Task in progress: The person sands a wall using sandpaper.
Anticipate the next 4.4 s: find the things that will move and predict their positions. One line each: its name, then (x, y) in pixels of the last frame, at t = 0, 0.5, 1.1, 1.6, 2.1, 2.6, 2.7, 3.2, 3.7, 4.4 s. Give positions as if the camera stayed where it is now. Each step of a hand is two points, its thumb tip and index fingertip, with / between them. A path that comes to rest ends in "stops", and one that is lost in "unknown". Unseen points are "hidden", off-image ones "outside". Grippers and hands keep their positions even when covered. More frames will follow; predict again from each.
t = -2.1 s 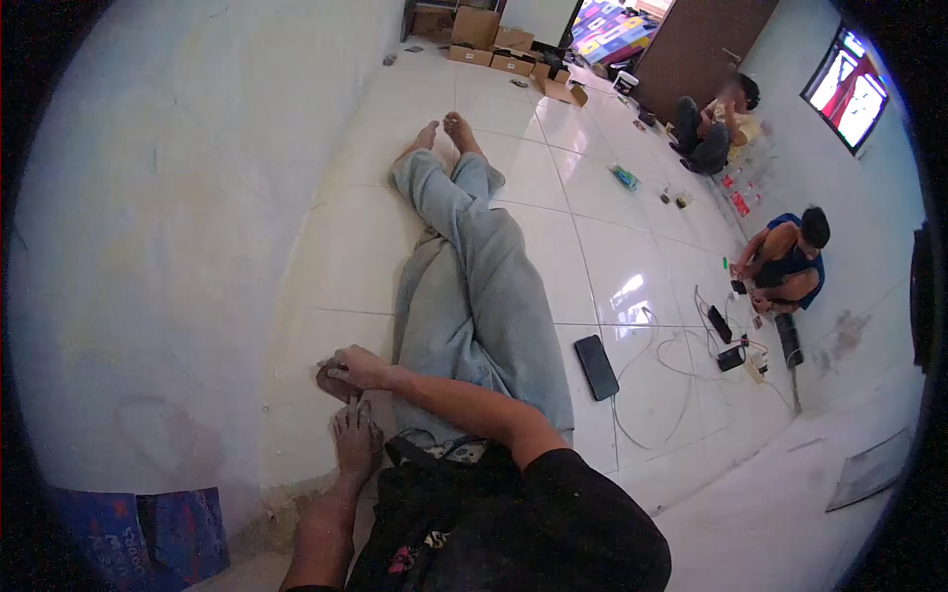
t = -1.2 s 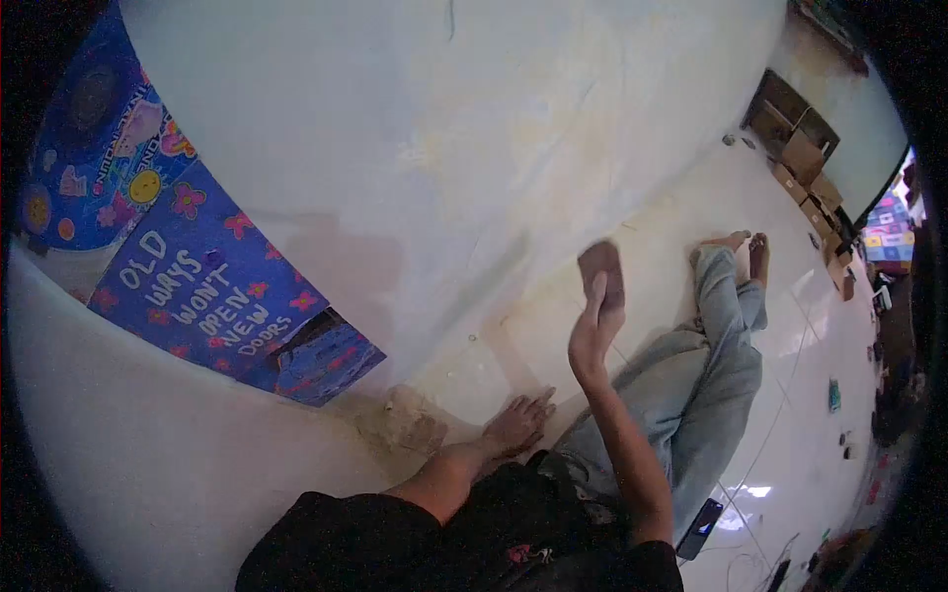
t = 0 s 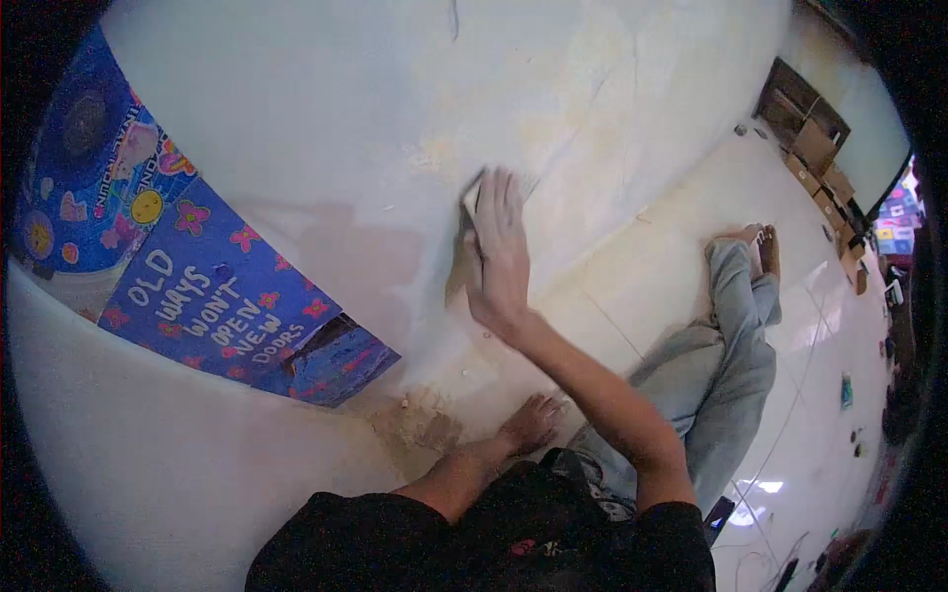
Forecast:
folded brown sandpaper: (483, 201) (534, 128) (491, 225) (517, 161) (559, 122) (504, 202) (548, 127) (521, 197) (530, 167) (550, 160)
right hand: (476, 211)/(495, 154) (476, 178)/(503, 118) (473, 241)/(486, 177) (468, 196)/(514, 129) (515, 148)/(547, 95) (479, 226)/(498, 168) (505, 160)/(539, 104) (489, 214)/(517, 157) (488, 215)/(517, 157) (504, 185)/(539, 135)

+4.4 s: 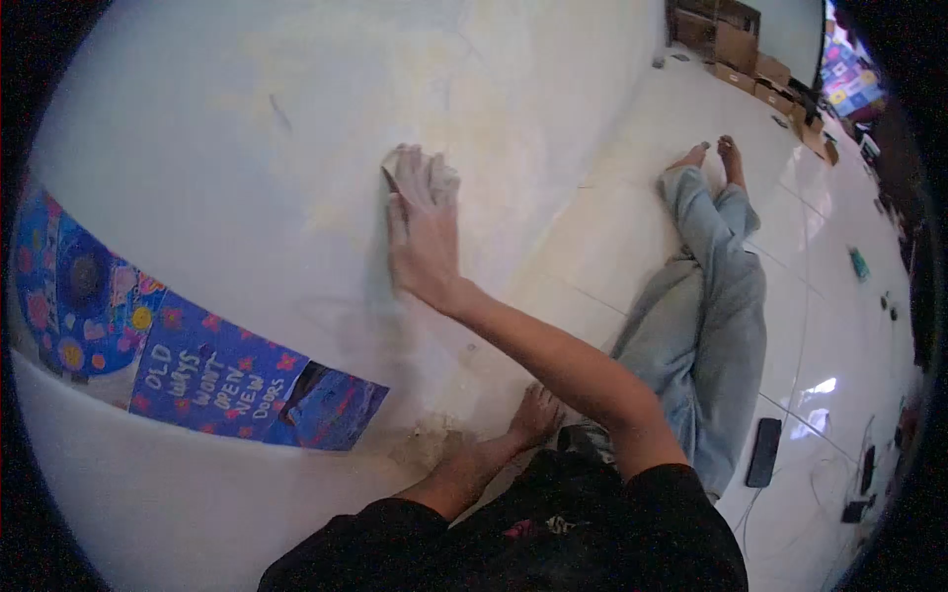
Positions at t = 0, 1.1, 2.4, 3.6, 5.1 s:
folded brown sandpaper: (418, 178) (612, 297) (581, 345) (571, 364) (571, 363)
right hand: (390, 215)/(400, 163) (616, 290)/(609, 285) (582, 337)/(583, 334) (563, 362)/(578, 346) (578, 349)/(587, 328)

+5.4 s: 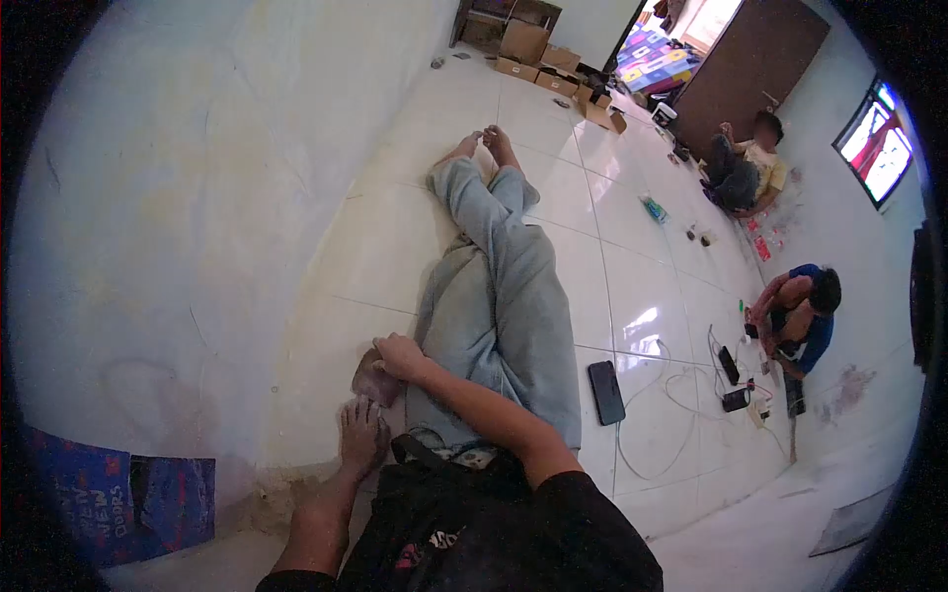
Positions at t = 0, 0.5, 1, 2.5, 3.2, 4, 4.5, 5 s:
right hand: (374, 362)/(381, 343) (369, 361)/(379, 345) (373, 360)/(381, 343) (371, 369)/(355, 345) (374, 380)/(345, 361) (359, 362)/(347, 343) (365, 361)/(352, 347) (365, 357)/(356, 338)

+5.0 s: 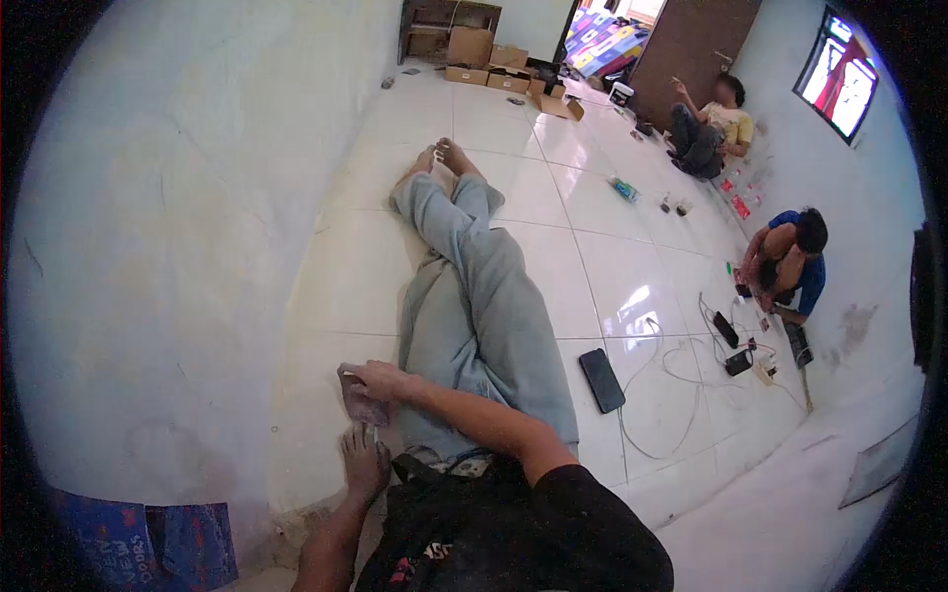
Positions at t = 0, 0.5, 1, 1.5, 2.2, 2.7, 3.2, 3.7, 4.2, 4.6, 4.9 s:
folded brown sandpaper: (363, 395) (363, 396) (362, 398) (367, 402) (199, 288) (153, 410) (124, 340) (141, 384) (155, 394) stops
right hand: (353, 385)/(341, 367) (360, 399)/(343, 372) (356, 406)/(346, 379) (358, 403)/(360, 387) (198, 315)/(185, 264) (156, 418)/(119, 375) (135, 400)/(105, 339) (142, 402)/(124, 339) (162, 414)/(129, 363) (170, 431)/(140, 378) (162, 417)/(133, 366)

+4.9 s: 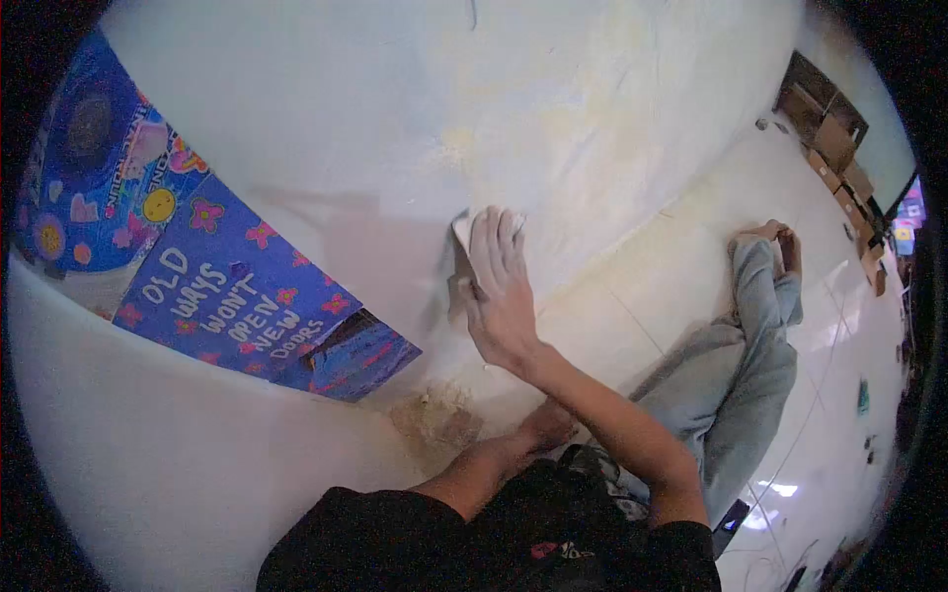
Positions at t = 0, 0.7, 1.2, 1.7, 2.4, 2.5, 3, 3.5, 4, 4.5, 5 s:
folded brown sandpaper: (486, 241) (525, 167) (494, 220) (539, 129) (502, 216) (545, 135) (549, 128) (551, 150) (523, 218) (530, 204) (561, 158)
right hand: (467, 259)/(483, 196) (487, 211)/(516, 148) (469, 240)/(495, 178) (493, 171)/(521, 112) (473, 245)/(495, 193) (505, 172)/(531, 121) (504, 165)/(530, 109) (514, 186)/(540, 131) (501, 228)/(522, 177) (497, 223)/(522, 173) (528, 180)/(556, 126)

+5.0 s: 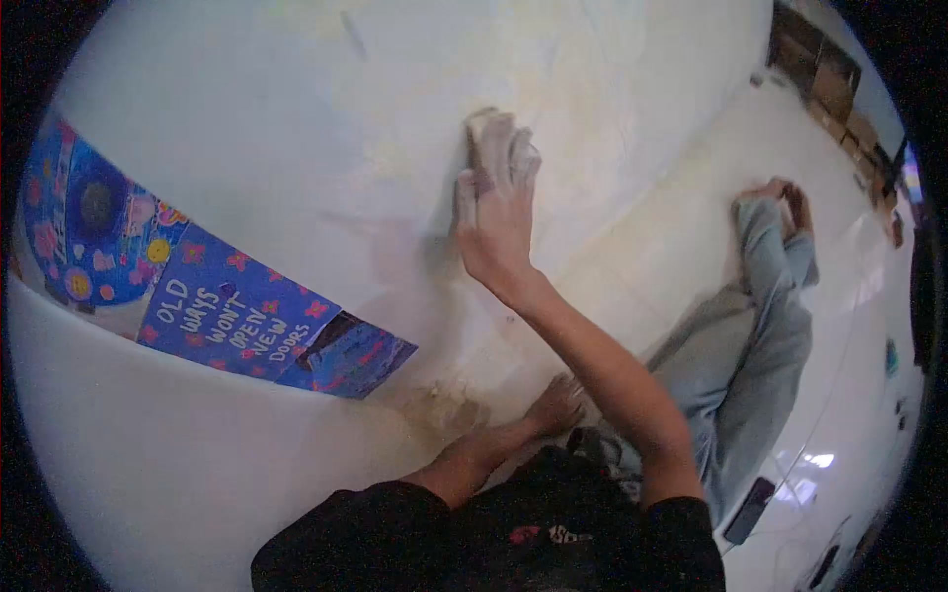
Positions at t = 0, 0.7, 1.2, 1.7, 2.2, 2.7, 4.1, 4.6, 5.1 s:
folded brown sandpaper: (496, 145) (624, 307) (581, 311) (577, 302) (375, 262) (324, 202) hidden (365, 219) (350, 194)
left hand: (591, 404)/(593, 375) (597, 354)/(573, 316) (560, 320)/(555, 297) (603, 341)/(598, 288) (410, 279)/(381, 235) (379, 216)/(323, 179) unknown
right hand: (468, 172)/(485, 116) (625, 284)/(622, 291) (603, 311)/(614, 319) (608, 295)/(608, 318) (607, 314)/(604, 308) (616, 319)/(616, 301) (615, 328)/(613, 313) (614, 328)/(614, 311) (614, 336)/(612, 315)

